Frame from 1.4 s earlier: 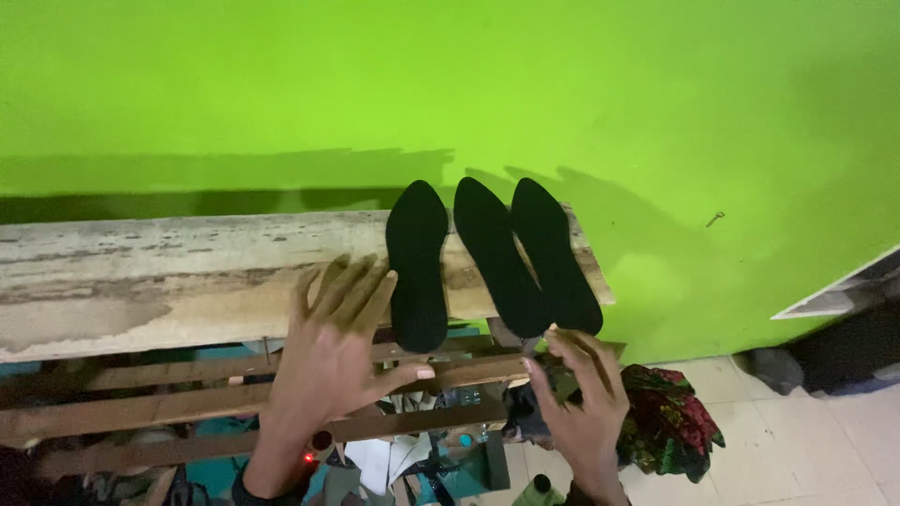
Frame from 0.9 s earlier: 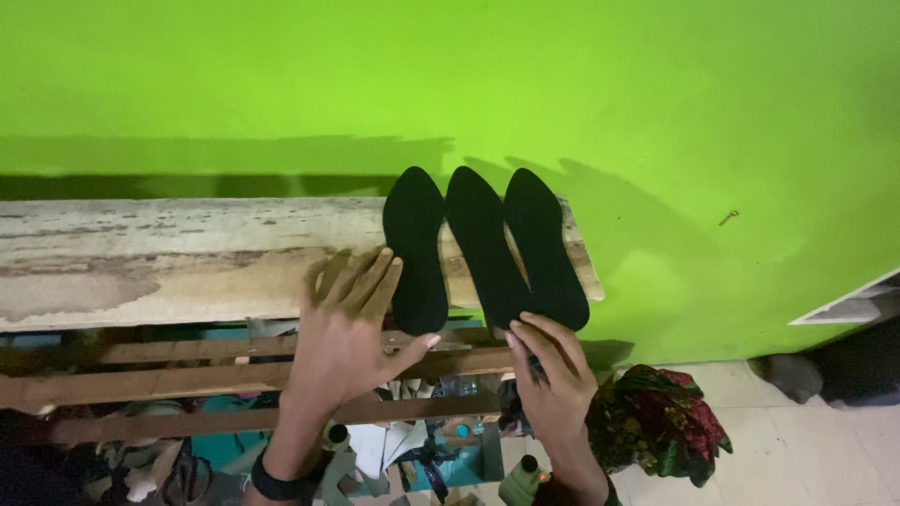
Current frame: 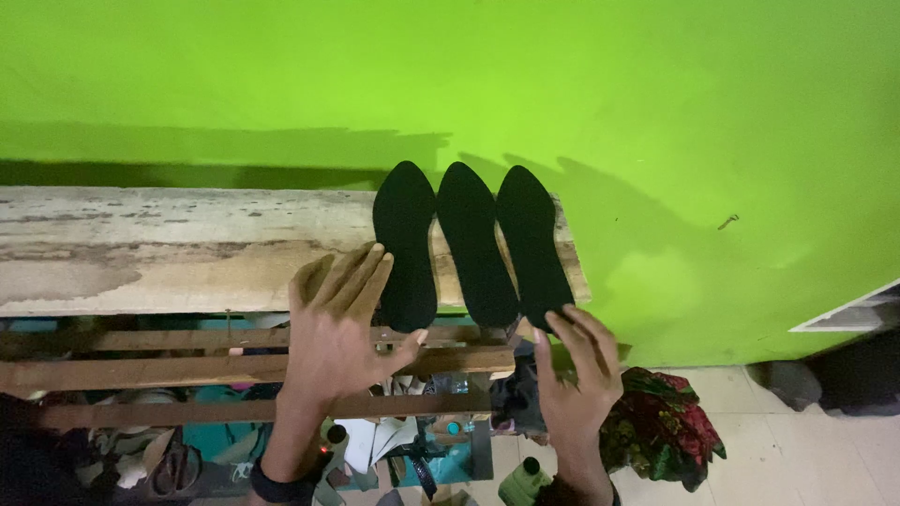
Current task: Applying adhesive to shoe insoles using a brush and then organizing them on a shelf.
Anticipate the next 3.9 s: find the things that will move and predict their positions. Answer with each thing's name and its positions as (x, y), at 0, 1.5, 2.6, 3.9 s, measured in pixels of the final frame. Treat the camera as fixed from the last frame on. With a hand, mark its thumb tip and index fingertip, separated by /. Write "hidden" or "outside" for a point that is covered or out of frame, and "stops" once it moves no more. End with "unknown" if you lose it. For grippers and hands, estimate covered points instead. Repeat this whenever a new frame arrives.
black pointed insole: (533, 247) (506, 291) hidden hidden
left hand: (419, 332)/(380, 261) outside unknown
right hand: (538, 336)/(554, 316) (366, 499)/(367, 473) outside unknown

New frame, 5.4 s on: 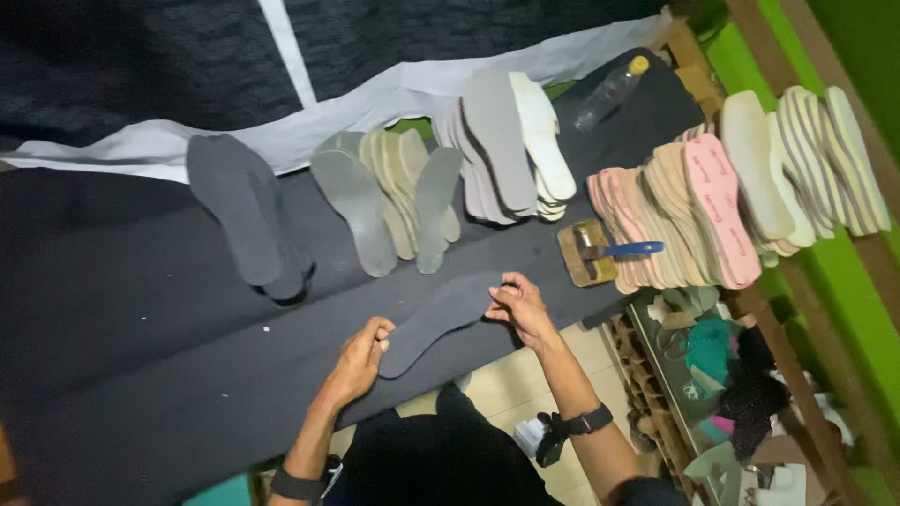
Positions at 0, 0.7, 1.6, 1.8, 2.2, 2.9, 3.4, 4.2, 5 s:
dark grey insole: (439, 316) (501, 321) (496, 314) (497, 314) (499, 312) (500, 310) (506, 311) (476, 335) (477, 331)
blue-handled glue brush: (622, 250) (622, 250) (624, 239) (641, 238) (635, 247) (632, 246) (644, 250) (534, 323) (542, 300)
left hand: (385, 343)/(388, 328) (497, 372)/(473, 340) (491, 370)/(469, 340) (493, 369)/(471, 339) (494, 367)/(473, 337) (498, 365)/(475, 336) (502, 365)/(482, 335) (482, 374)/(458, 347) (483, 375)/(462, 348)
right hand: (496, 288)/(498, 277) (584, 310)/(583, 303) (651, 246)/(659, 237) (669, 245)/(676, 241) (668, 251)/(676, 250) (661, 252)/(669, 250) (672, 256)/(680, 249) (553, 333)/(554, 321) (554, 315)/(560, 312)

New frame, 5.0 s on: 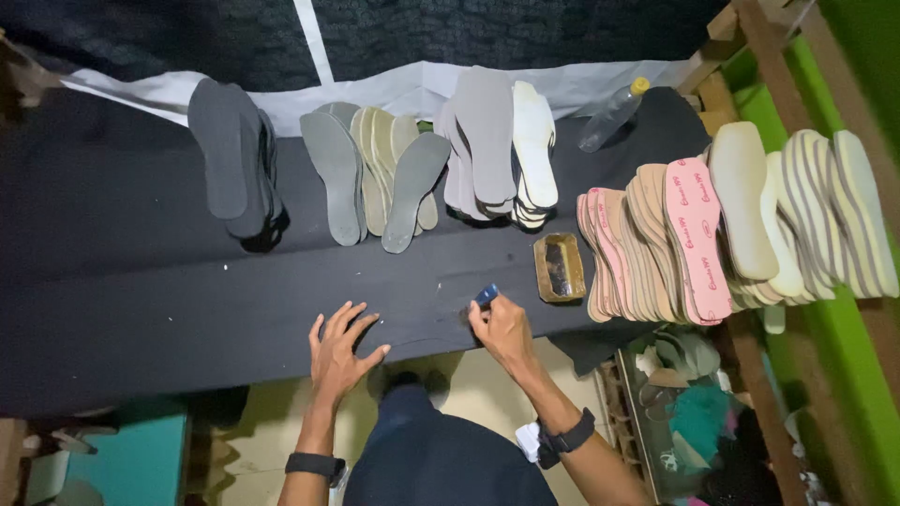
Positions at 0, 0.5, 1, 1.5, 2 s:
blue-handled glue brush: (481, 301) (469, 302) (464, 301) (449, 302) (446, 302)
right hand: (472, 305)/(481, 305) (463, 307)/(470, 307) (457, 304)/(462, 299) (439, 306)/(450, 307) (441, 304)/(450, 306)

